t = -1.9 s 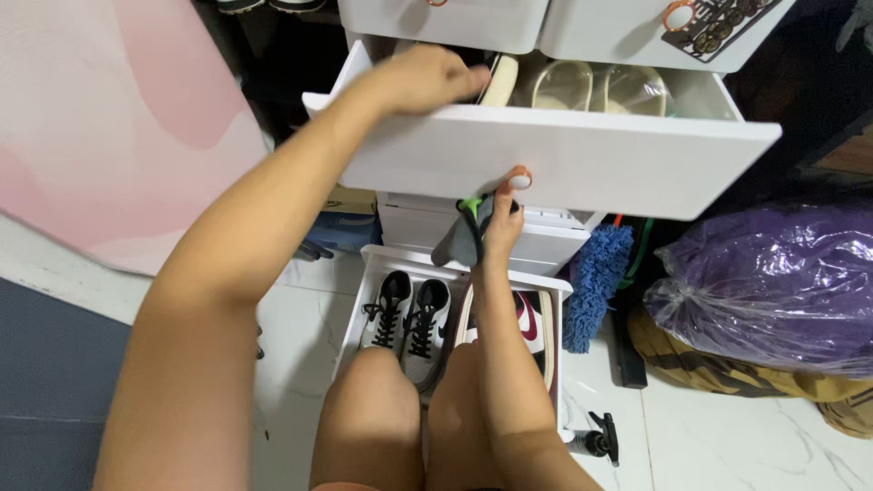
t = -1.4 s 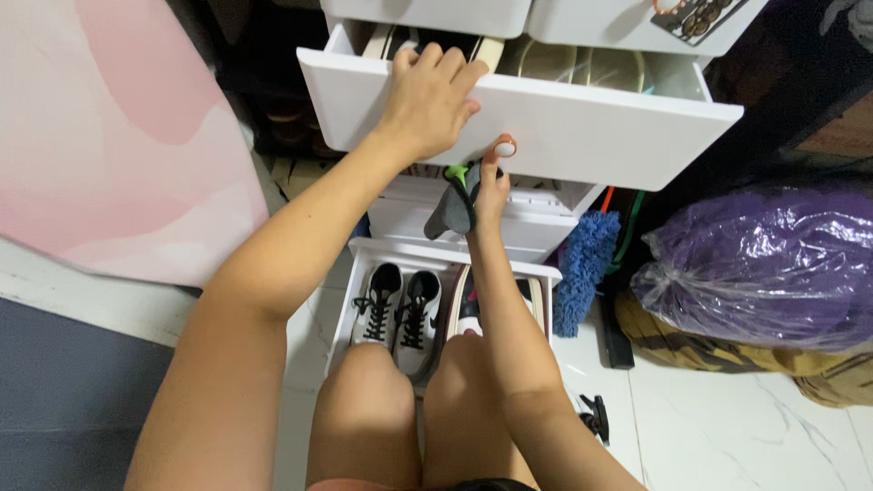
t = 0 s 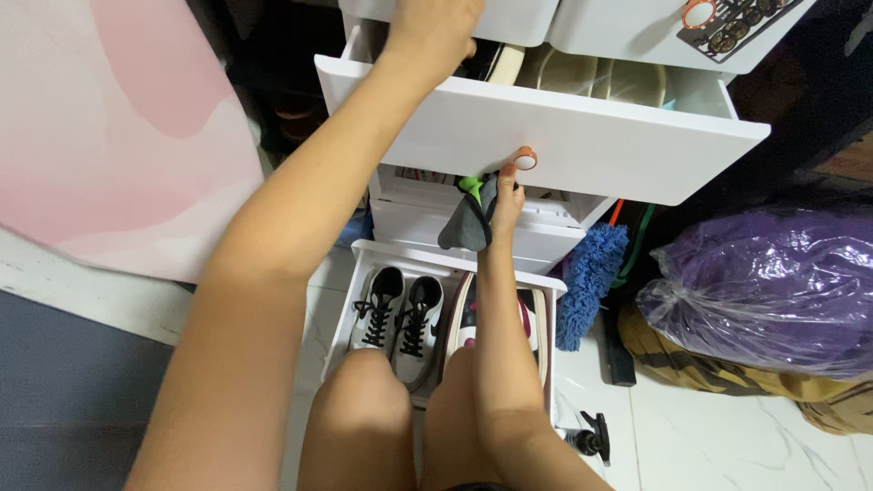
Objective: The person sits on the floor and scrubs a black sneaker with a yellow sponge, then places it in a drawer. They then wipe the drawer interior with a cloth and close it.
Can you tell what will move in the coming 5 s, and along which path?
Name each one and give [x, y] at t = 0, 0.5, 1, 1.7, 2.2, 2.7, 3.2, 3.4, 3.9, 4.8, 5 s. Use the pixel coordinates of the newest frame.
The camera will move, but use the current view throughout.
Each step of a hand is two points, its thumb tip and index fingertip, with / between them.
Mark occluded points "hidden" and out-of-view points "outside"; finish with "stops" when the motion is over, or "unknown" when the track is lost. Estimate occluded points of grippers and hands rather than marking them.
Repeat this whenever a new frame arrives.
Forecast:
white plastic drawer with orange knob: [535, 115] [529, 106] [520, 89] [527, 106] [525, 166] [527, 257] [446, 356] [438, 370] [421, 370] [427, 364] [429, 365]
gray and green cloth: [469, 214] [455, 204] [462, 196] [464, 228] [463, 294] [465, 403] outside outside outside [557, 488] [558, 489]
black high-top sneaker with white stripe: hidden hidden [397, 20] [397, 20] [397, 20] [397, 20] [397, 20] [397, 20] [397, 20] [298, 362] [302, 367]
right hand: [512, 168]/[494, 171] [506, 163]/[488, 156] [502, 144]/[490, 149] [513, 180]/[494, 166] [500, 242]/[488, 214] [492, 351]/[485, 327] [449, 441]/[457, 423] [445, 449]/[448, 433] [635, 454]/[628, 425] [451, 473]/[449, 436] [449, 473]/[450, 437]

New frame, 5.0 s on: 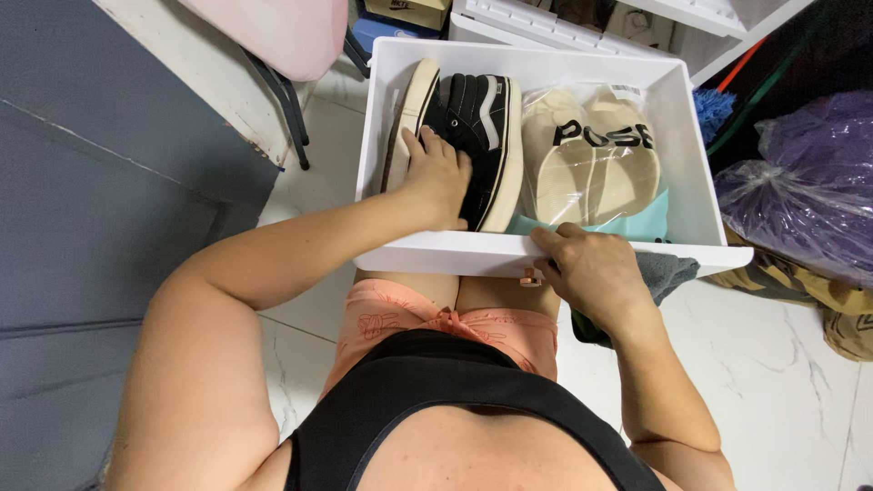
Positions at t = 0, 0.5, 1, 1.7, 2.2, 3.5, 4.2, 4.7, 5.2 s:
white plastic drawer with orange knob: [537, 166] [538, 164] [538, 165] [523, 172] [534, 153] [518, 159] [532, 171] [613, 45] outside
gray and green cloth: [647, 288] [645, 290] [646, 290] [643, 315] [709, 311] [656, 198] [689, 300] [728, 259] [766, 200]
black high-top sneaker with white stripe: [416, 139] [421, 142] [434, 142] [420, 148] stops
left hand: [461, 226]/[453, 153] [458, 194]/[459, 187] [483, 231]/[467, 193] [449, 263]/[436, 224] [427, 224]/[468, 205] [482, 255]/[471, 223] [377, 231]/[358, 217] [363, 87]/[356, 70] outside
right hand: [536, 266]/[541, 238] [540, 268]/[539, 237] [539, 266]/[538, 233] [604, 263]/[630, 209] [673, 256]/[685, 223] [619, 175]/[622, 138] [723, 252]/[729, 241] [793, 223]/[825, 211] [848, 147]/outside

